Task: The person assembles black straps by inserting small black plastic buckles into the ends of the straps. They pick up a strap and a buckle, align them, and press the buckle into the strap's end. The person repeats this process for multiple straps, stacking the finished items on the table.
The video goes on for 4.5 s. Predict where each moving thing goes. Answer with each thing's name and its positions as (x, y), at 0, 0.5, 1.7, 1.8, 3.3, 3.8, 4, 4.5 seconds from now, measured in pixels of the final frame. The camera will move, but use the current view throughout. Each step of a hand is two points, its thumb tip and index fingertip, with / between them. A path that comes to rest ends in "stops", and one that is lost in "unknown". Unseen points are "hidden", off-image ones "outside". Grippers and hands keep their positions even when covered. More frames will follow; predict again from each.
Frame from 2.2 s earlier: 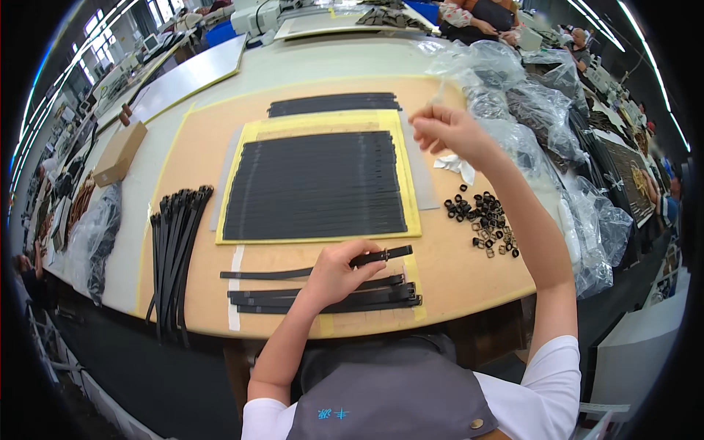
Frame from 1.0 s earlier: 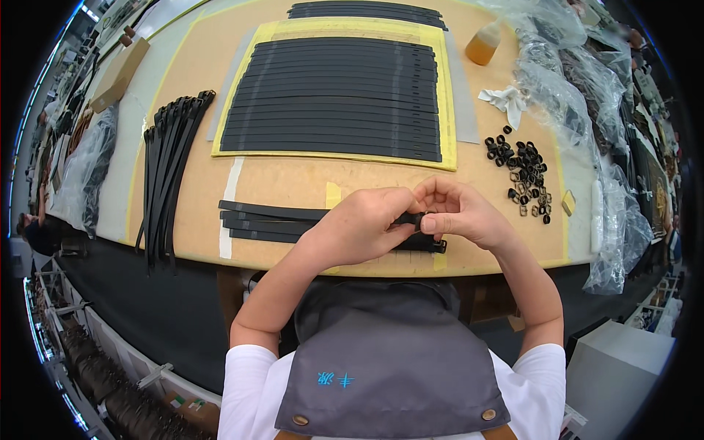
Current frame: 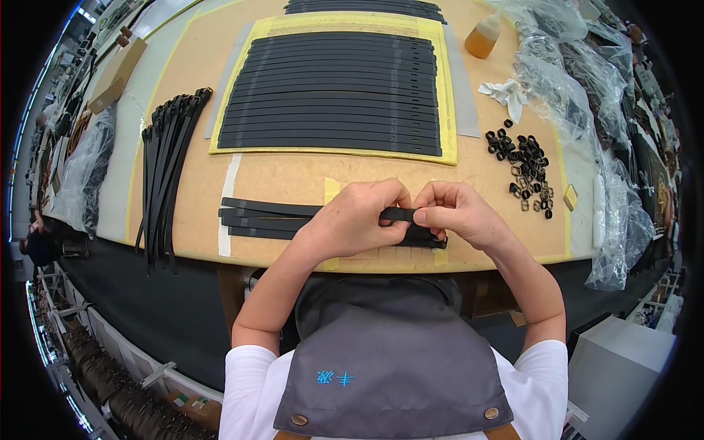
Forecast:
black strap with buckle: (324, 211) (318, 209) (312, 204) (306, 205) hidden hidden hidden hidden
bunch of buckled black straps: (330, 231) (330, 231) (330, 231) (316, 221) (340, 275) (345, 269) (349, 266) (287, 258)
left hand: (399, 222)/(400, 206) (411, 228)/(414, 214) (342, 208)/(344, 197) (348, 211)/(351, 200) (318, 313)/(335, 310) (315, 323)/(332, 320) (313, 324)/(333, 321) (269, 315)/(295, 306)
right hand: (415, 216)/(417, 215) (422, 217)/(424, 215) (388, 209)/(401, 178) (375, 227)/(382, 179) (372, 283)/(341, 246) (367, 271)/(337, 244) (366, 263)/(339, 240) (312, 226)/(277, 202)

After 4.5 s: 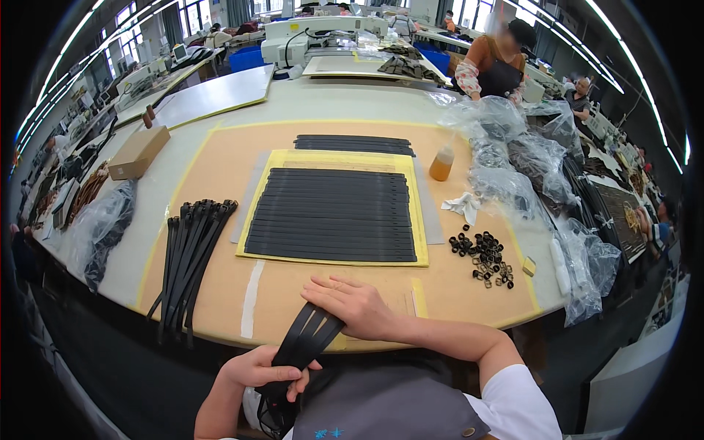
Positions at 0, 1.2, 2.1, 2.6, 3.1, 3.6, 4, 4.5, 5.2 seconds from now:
bunch of buckled black straps: (308, 334) (181, 267) (190, 245) hidden hidden hidden hidden hidden hidden
yellow board of black straps: (334, 209) (334, 209) (334, 209) (334, 215) (325, 226) stops
black strap with buckle: hidden hidden (328, 265) (328, 265) (328, 265) (325, 272) (325, 276) (349, 295) (351, 300)
small black keeper loop: hidden hidden hidden hidden hidden (446, 284) (445, 298) (433, 292) (404, 293)
left hand: (295, 373)/(316, 368) (185, 277)/(195, 277) (221, 275)/(216, 257) (257, 252)/(239, 236) (251, 262)/(235, 247) (385, 279)/(386, 274) (379, 285)/(378, 277) (395, 299)/(402, 288) (398, 301)/(407, 284)
right hand: (328, 310)/(308, 288) (308, 321)/(302, 292) (317, 318)/(310, 295) (420, 259)/(428, 245) (438, 261)/(438, 254) (450, 286)/(452, 284) (445, 303)/(444, 292) (440, 290)/(436, 286) (493, 270)/(494, 269)

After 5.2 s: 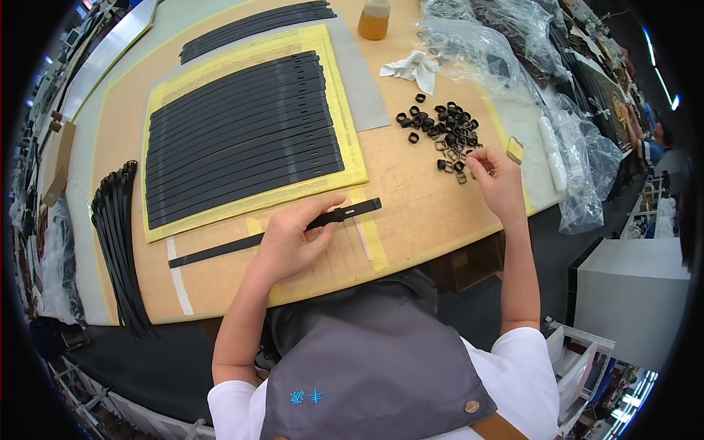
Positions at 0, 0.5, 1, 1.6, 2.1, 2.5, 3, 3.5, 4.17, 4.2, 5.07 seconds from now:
black strap with buckle: (275, 235) (269, 236) (265, 238) (264, 239) (271, 245) (271, 251) (269, 253) (273, 259) (273, 254) (272, 254) (266, 261)
small black keeper loop: (339, 214) hidden hidden (328, 226) (336, 226) (341, 227) (341, 234) (343, 236) (343, 233) (342, 233) (348, 249)
small metal buckle: (466, 161) (408, 158) (393, 178) (376, 212) (373, 212) (361, 222) (354, 228) (357, 230) (359, 227) (359, 227) hidden
left hand: (333, 227)/(340, 200) (340, 226)/(340, 207) (336, 225)/(332, 212) (339, 231)/(333, 220) (349, 232)/(340, 219) (353, 232)/(344, 219) (353, 240)/(344, 227) (352, 242)/(343, 229) (343, 244)/(334, 232) (343, 244)/(334, 232) (341, 257)/(336, 243)
right hand: (467, 159)/(468, 157) (418, 157)/(420, 153) (396, 184)/(400, 174) (380, 211)/(377, 205) (376, 216)/(374, 206) (360, 229)/(355, 218) (356, 235)/(353, 225) (354, 233)/(358, 224) (382, 216)/(369, 212) (384, 219)/(370, 214) (354, 247)/(351, 247)

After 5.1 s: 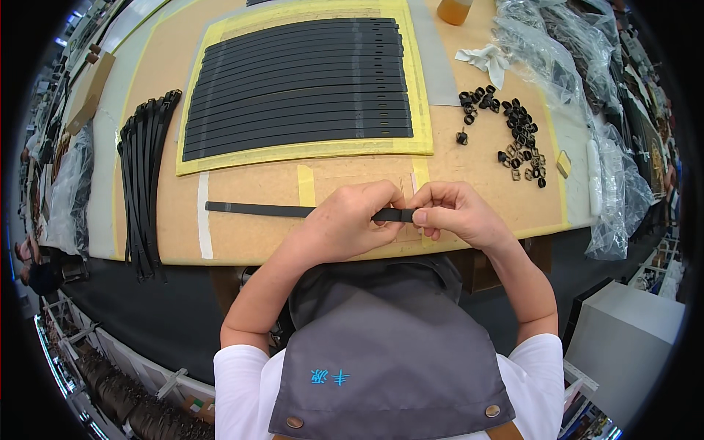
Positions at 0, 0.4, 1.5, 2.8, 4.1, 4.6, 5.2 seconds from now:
black strap with buckle: (297, 141) (297, 141) (297, 141) (296, 152) (323, 166) (318, 173) (293, 166)
small black keeper loop: (462, 137) (462, 137) (462, 137) (462, 137) (440, 164) (403, 169) (363, 137)
left hand: (396, 223)/(395, 207) (396, 225)/(395, 208) (397, 230)/(398, 216) (357, 160)/(358, 145) (392, 172)/(400, 154) (388, 179)/(395, 160) (361, 150)/(366, 124)
right hand: (414, 215)/(409, 215) (412, 216)/(409, 216) (405, 221)/(406, 224) (414, 153)/(424, 144) (448, 158)/(433, 153) (411, 157)/(404, 157) (392, 184)/(396, 175)

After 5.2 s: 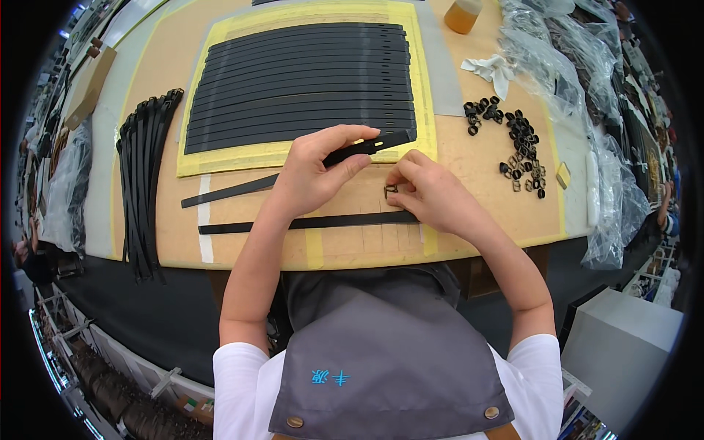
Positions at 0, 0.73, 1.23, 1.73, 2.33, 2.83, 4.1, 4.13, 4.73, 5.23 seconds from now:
black strap with buckle: (297, 174) (311, 182) (318, 190) (320, 199) (319, 208) (325, 199) (313, 209) (313, 210) (313, 218) (312, 220)
small black keeper loop: (368, 146) (378, 173) (392, 192) (400, 211) (404, 213) (405, 200) (407, 217) (407, 217) hidden hidden
small metal buckle: (391, 191) (456, 191) (450, 196) (417, 214) (414, 211) (414, 201) hidden hidden hidden hidden
left hand: (366, 159)/(372, 133) (386, 186)/(381, 171) (397, 202)/(396, 188) (403, 223)/(405, 204) (404, 226)/(407, 206) (402, 213)/(399, 194) (397, 229)/(397, 206) (396, 228)/(396, 208) (392, 226)/(395, 210) (399, 229)/(400, 212)
right hand: (395, 193)/(399, 184) (471, 196)/(468, 189) (455, 204)/(457, 198) (425, 217)/(425, 214) (415, 218)/(419, 203) (451, 185)/(430, 180) (413, 218)/(415, 219) stops

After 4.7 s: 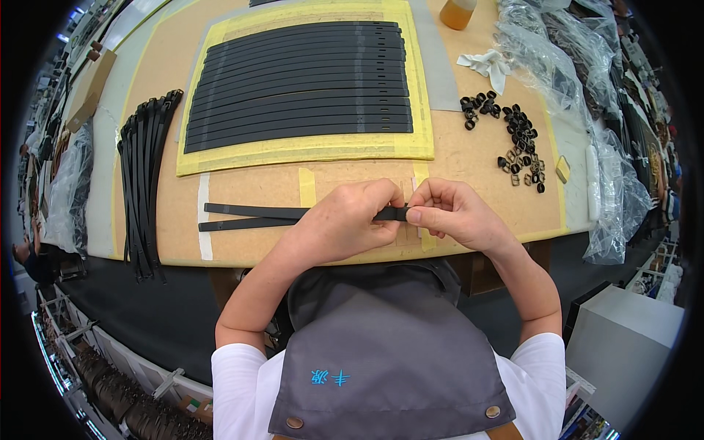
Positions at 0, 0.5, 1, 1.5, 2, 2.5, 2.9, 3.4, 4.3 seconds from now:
black strap with buckle: (310, 213) (310, 215) (310, 212) (316, 194) (307, 207) stops
black strap with buckle: (298, 132) (298, 132) (298, 132) (298, 132) (298, 132) (299, 159) (314, 161) (329, 178) (319, 181)
small black keeper loop: hidden hidden hidden hidden (465, 145) (466, 164) (448, 160) (427, 163) (396, 173)
small metal buckle: hidden hidden hidden hidden hidden (476, 116) (476, 116) (476, 116) (448, 178)
left hand: (390, 221)/(392, 205) (397, 223)/(397, 206) (394, 227)/(395, 214) (377, 213)/(380, 198) (371, 200)/(373, 189) (368, 149)/(362, 141) (382, 162)/(374, 155) (402, 176)/(405, 151) (406, 184)/(404, 169)
right hand: (409, 214)/(413, 215) (407, 217)/(412, 218) (400, 220)/(408, 228) (389, 206)/(402, 215) (467, 150)/(467, 141) (464, 168)/(470, 169) (455, 151)/(446, 166) (428, 160)/(419, 165) (452, 183)/(457, 179)

